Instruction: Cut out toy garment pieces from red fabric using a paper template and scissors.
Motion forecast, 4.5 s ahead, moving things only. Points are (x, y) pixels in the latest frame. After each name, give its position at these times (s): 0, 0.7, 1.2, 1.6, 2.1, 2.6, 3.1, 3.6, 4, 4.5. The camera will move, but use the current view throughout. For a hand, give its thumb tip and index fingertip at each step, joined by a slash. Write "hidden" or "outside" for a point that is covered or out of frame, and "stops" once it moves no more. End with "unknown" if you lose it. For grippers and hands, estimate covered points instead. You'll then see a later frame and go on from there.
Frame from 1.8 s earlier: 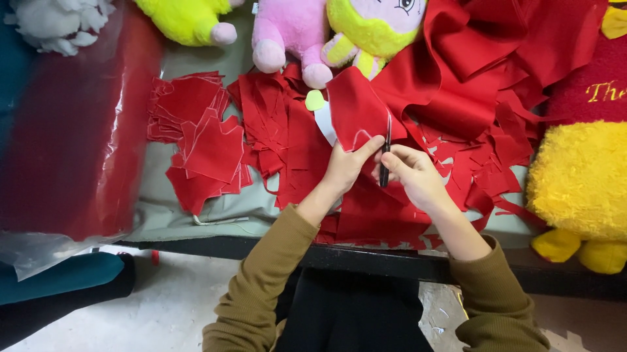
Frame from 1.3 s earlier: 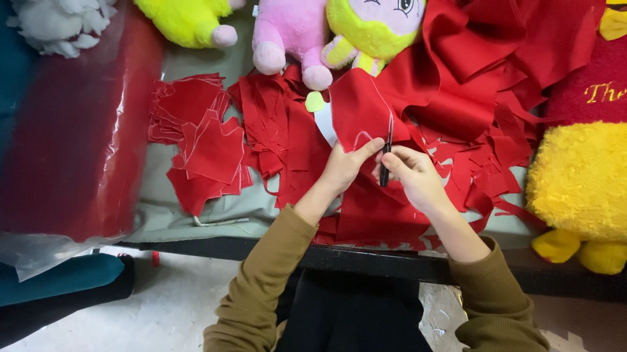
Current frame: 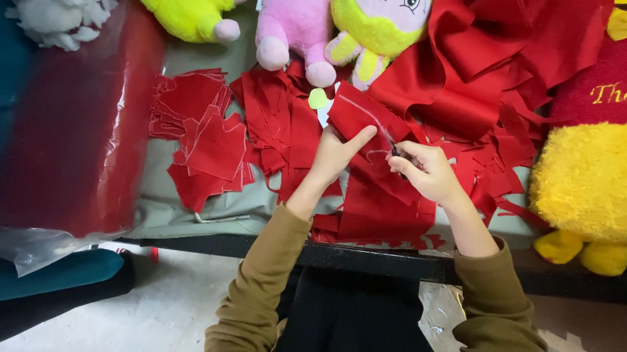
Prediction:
left hand: (373, 132)/(362, 118) (382, 135)/(368, 123) (381, 135)/(368, 124) (381, 135)/(368, 125) (384, 139)/(371, 126) (382, 139)/(369, 128) (380, 132)/(369, 127) (382, 137)/(373, 131) (383, 131)/(374, 130) (386, 136)/(376, 131)

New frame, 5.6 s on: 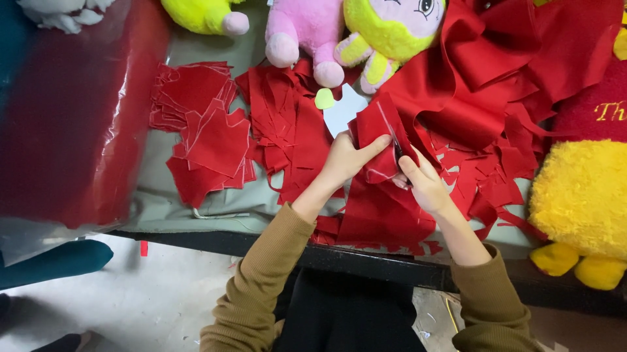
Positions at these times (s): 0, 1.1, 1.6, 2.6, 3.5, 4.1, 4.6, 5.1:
red fabric piece with chalk outline: (377, 134) (378, 133) (379, 136) (380, 137) (380, 144) (381, 145) (381, 146) (384, 152)
left hand: (391, 136)/(378, 136) (394, 134)/(381, 136) (396, 138)/(382, 138) (391, 136)/(379, 135) (391, 135)/(381, 139) (390, 141)/(382, 143) (390, 140)/(382, 144) (396, 148)/(387, 149)
right hand: (401, 157)/(388, 152) (396, 151)/(392, 136) (403, 155)/(397, 147) (402, 152)/(398, 162) stops

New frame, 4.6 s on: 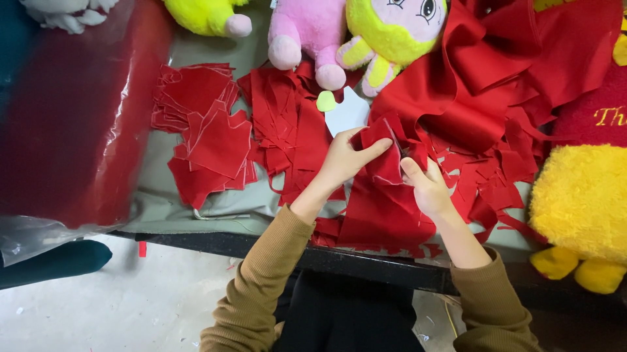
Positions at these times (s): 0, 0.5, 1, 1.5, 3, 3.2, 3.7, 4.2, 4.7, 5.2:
red fabric piece with chalk outline: (382, 149) (385, 154) (386, 155) (389, 160) (373, 125) (367, 122) (364, 116) (371, 114) stops
black thread snips: (405, 154) (406, 154) (407, 155) (410, 156) (452, 139) (457, 153) (448, 143) (489, 132) (490, 123) (543, 114)
left hand: (391, 143)/(383, 146) (397, 150)/(388, 151) (397, 149)/(389, 151) (403, 158)/(396, 157) (343, 105)/(355, 112) (335, 103)/(348, 110) (349, 110)/(347, 102) (358, 115)/(341, 107) (361, 116)/(355, 102) (358, 115)/(347, 103)
right hand: (397, 149)/(401, 167) (400, 151)/(403, 166) (398, 149)/(400, 163) (407, 155)/(405, 166) (489, 148)/(413, 126) (500, 164)/(424, 137) (453, 173)/(449, 118) (494, 136)/(482, 127) (478, 137)/(489, 113) (526, 129)/(572, 116)

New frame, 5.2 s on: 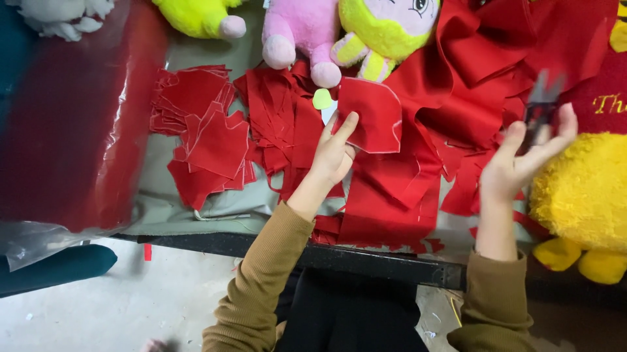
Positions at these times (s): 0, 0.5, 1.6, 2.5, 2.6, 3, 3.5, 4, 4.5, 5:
red fabric piece with chalk outline: (370, 115) (377, 122) (359, 108) (353, 108) (353, 109) (354, 107) (371, 116) stops
black thread snips: (540, 110) (429, 142) (407, 162) stops
left hand: (354, 115)/(344, 103) (350, 114)/(356, 104) (381, 139)/(373, 119) (387, 140)/(381, 130) (388, 139)/(381, 130) (387, 139)/(380, 130) (394, 149)/(384, 126) (396, 152)/(387, 128) stops
right hand: (523, 125)/(568, 111) (421, 152)/(418, 146) (403, 162)/(395, 163) (405, 159)/(390, 171) (404, 161)/(390, 174) (403, 161)/(395, 179) (406, 161)/(398, 173) stops

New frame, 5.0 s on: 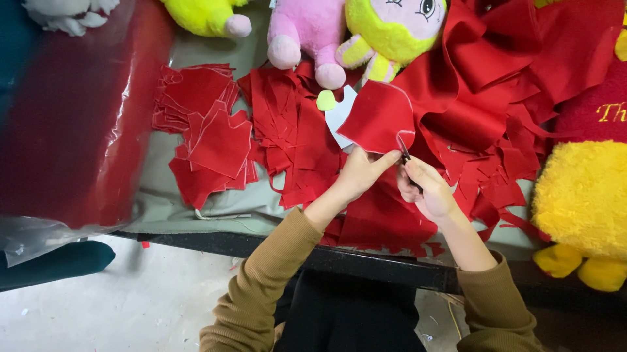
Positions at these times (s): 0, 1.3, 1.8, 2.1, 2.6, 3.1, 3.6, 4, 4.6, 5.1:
red fabric piece with chalk outline: (378, 117) (379, 121) (380, 122) (381, 122) (378, 122) (378, 122) (377, 122) (379, 121) (379, 123) (384, 131)
left hand: (398, 155)/(391, 131) (399, 154)/(394, 137) (401, 156)/(391, 133) (402, 155)/(391, 132) (396, 151)/(384, 125) (397, 149)/(385, 124) (395, 146)/(383, 121) (399, 151)/(386, 127) (400, 151)/(387, 129) (401, 159)/(384, 136)

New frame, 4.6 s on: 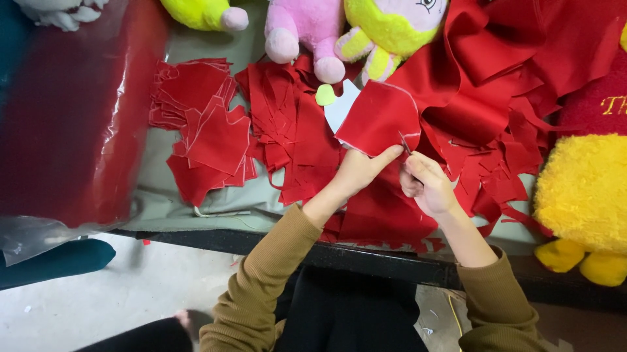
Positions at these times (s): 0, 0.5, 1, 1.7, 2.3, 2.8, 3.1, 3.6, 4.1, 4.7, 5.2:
red fabric piece with chalk outline: (380, 118) (385, 126) (386, 132) (390, 136) (393, 137) (391, 138) (392, 137) (390, 141) (385, 137) (396, 128) (392, 141)
black thread snips: (410, 156) (413, 155) (412, 156) (414, 155) (415, 155) (414, 158) (414, 158) (412, 156) (412, 157) (423, 151) (408, 156)
left hand: (401, 146)/(388, 125) (402, 155)/(385, 131) (402, 148)/(387, 131) (399, 150)/(387, 132) (407, 146)/(392, 127) (400, 144)/(391, 129) (403, 146)/(392, 131) (400, 149)/(388, 133) (398, 151)/(383, 130) (366, 127)/(350, 109) (396, 151)/(392, 142)

